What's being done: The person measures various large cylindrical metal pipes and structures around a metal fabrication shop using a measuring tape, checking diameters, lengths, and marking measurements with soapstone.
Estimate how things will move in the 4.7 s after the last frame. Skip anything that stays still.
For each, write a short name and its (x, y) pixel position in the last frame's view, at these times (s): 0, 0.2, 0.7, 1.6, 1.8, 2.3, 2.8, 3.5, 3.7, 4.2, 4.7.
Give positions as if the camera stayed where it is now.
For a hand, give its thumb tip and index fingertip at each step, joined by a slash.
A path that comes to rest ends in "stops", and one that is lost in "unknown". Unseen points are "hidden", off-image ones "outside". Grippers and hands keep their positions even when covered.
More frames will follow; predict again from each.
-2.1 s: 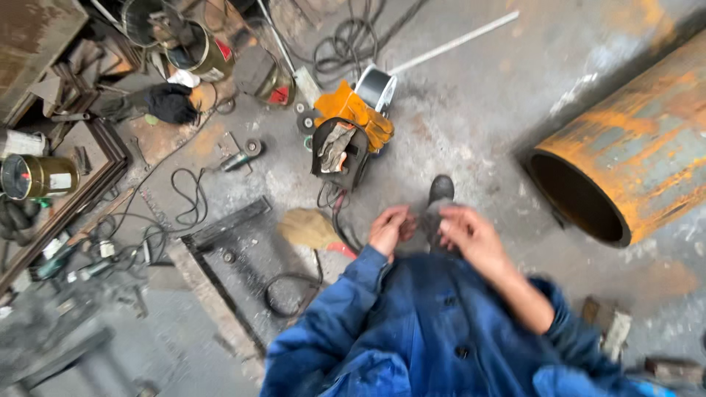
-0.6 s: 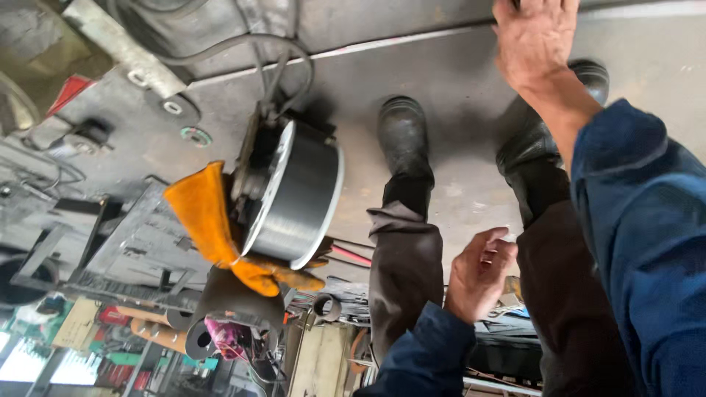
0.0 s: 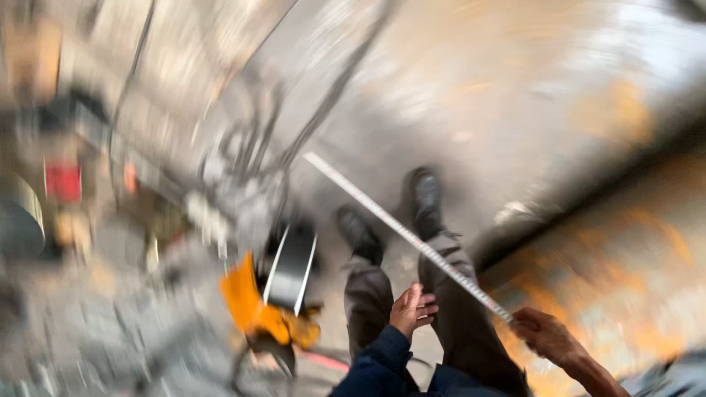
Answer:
white measuring tape strip: (425, 249) (460, 307) outside outside outside hidden hidden hidden hidden hidden hidden
left hand: (419, 289)/(427, 290) (437, 283)/(442, 270) outside outside outside unknown
right hand: (516, 328)/(516, 324) (488, 367)/(490, 365) outside outside outside unknown

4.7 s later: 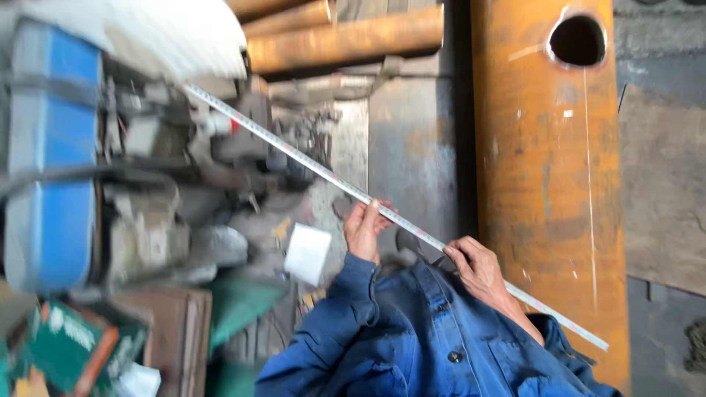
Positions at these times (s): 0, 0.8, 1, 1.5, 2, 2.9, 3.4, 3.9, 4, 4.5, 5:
white measuring tape strip: (410, 227) outside outside outside outside outside outside outside outside outside outside
left hand: (374, 205)/(382, 207) outside outside outside outside outside outside outside outside outside outside
right hand: (450, 250)/(450, 250) outside outside outside outside outside outside outside outside outside outside

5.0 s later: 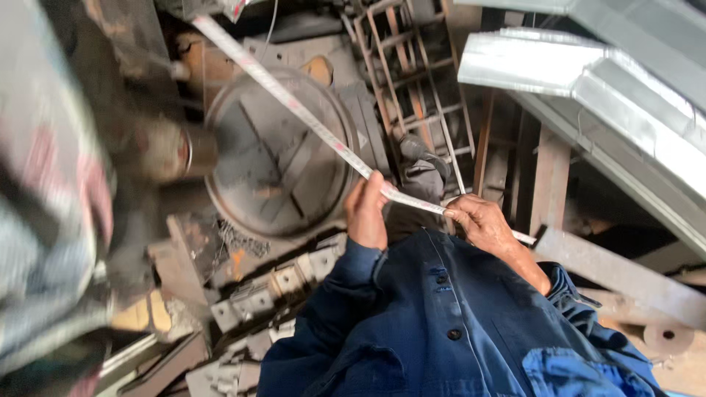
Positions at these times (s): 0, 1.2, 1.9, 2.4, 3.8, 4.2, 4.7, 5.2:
white measuring tape strip: (392, 194) outside outside outside outside outside outside outside
left hand: (373, 178)/(383, 182) outside outside outside outside outside outside outside
right hand: (448, 214)/(452, 216) outside outside outside outside outside outside outside

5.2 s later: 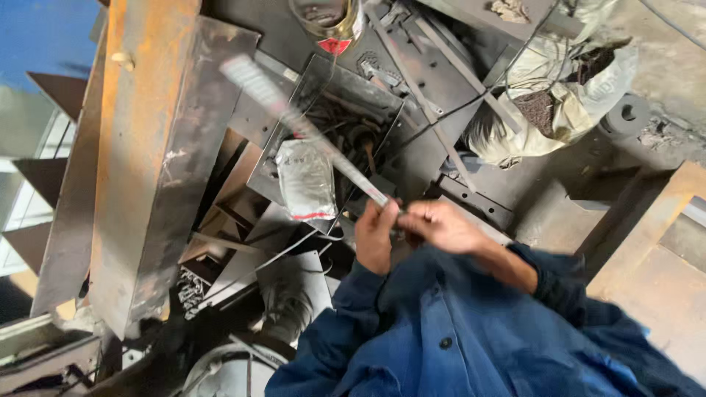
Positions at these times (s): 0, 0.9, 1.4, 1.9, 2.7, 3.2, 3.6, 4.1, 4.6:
white measuring tape strip: (388, 205) (322, 132) outside outside outside outside outside outside (290, 24)
left hand: (391, 209)/(395, 205) (309, 126)/(327, 121) outside outside outside outside outside outside (288, 11)/(285, 8)
right hand: (402, 221)/(404, 232) (330, 145)/(333, 145) outside outside outside outside outside outside outside

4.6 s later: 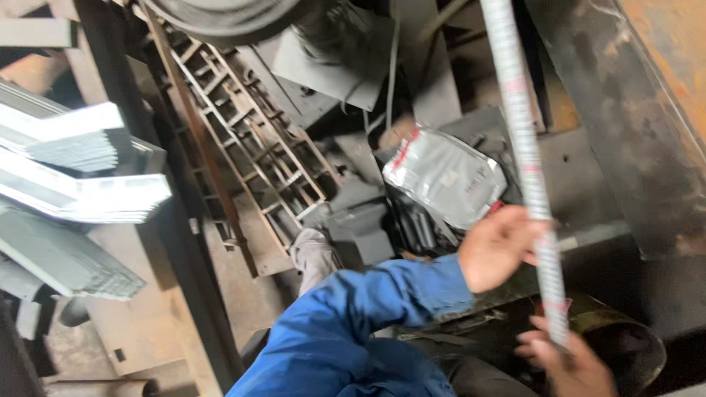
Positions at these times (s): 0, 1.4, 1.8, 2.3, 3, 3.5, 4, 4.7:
white measuring tape strip: (538, 215) (11, 126) (39, 104) outside outside outside outside outside
left hand: (537, 230)/(547, 228) outside (32, 92)/(33, 113) outside outside outside outside outside
right hand: (548, 342)/(536, 332) (89, 171)/(96, 159) (51, 115)/(55, 119) (4, 28)/(15, 36) outside outside outside outside

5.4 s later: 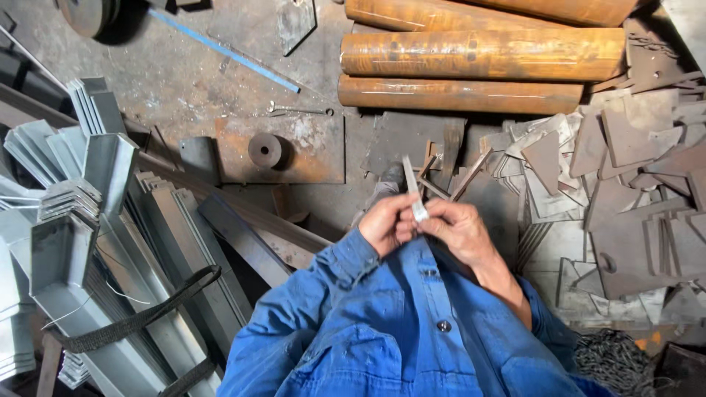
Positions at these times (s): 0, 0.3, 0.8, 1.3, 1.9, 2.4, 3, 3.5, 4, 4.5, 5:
white measuring tape strip: (418, 207) (398, 141) (397, 50) (387, 6) (234, 24) outside outside outside outside outside outside
left hand: (414, 193)/(410, 210) (392, 119)/(388, 141) (391, 41)/(389, 59) outside/(390, 5) (224, 21)/(218, 5) outside outside outside outside outside outside
right hand: (422, 224)/(414, 217) (405, 154)/(397, 148) (409, 69)/(401, 65) (398, 7)/outside (248, 27)/(235, 25) outside outside outside outside outside outside

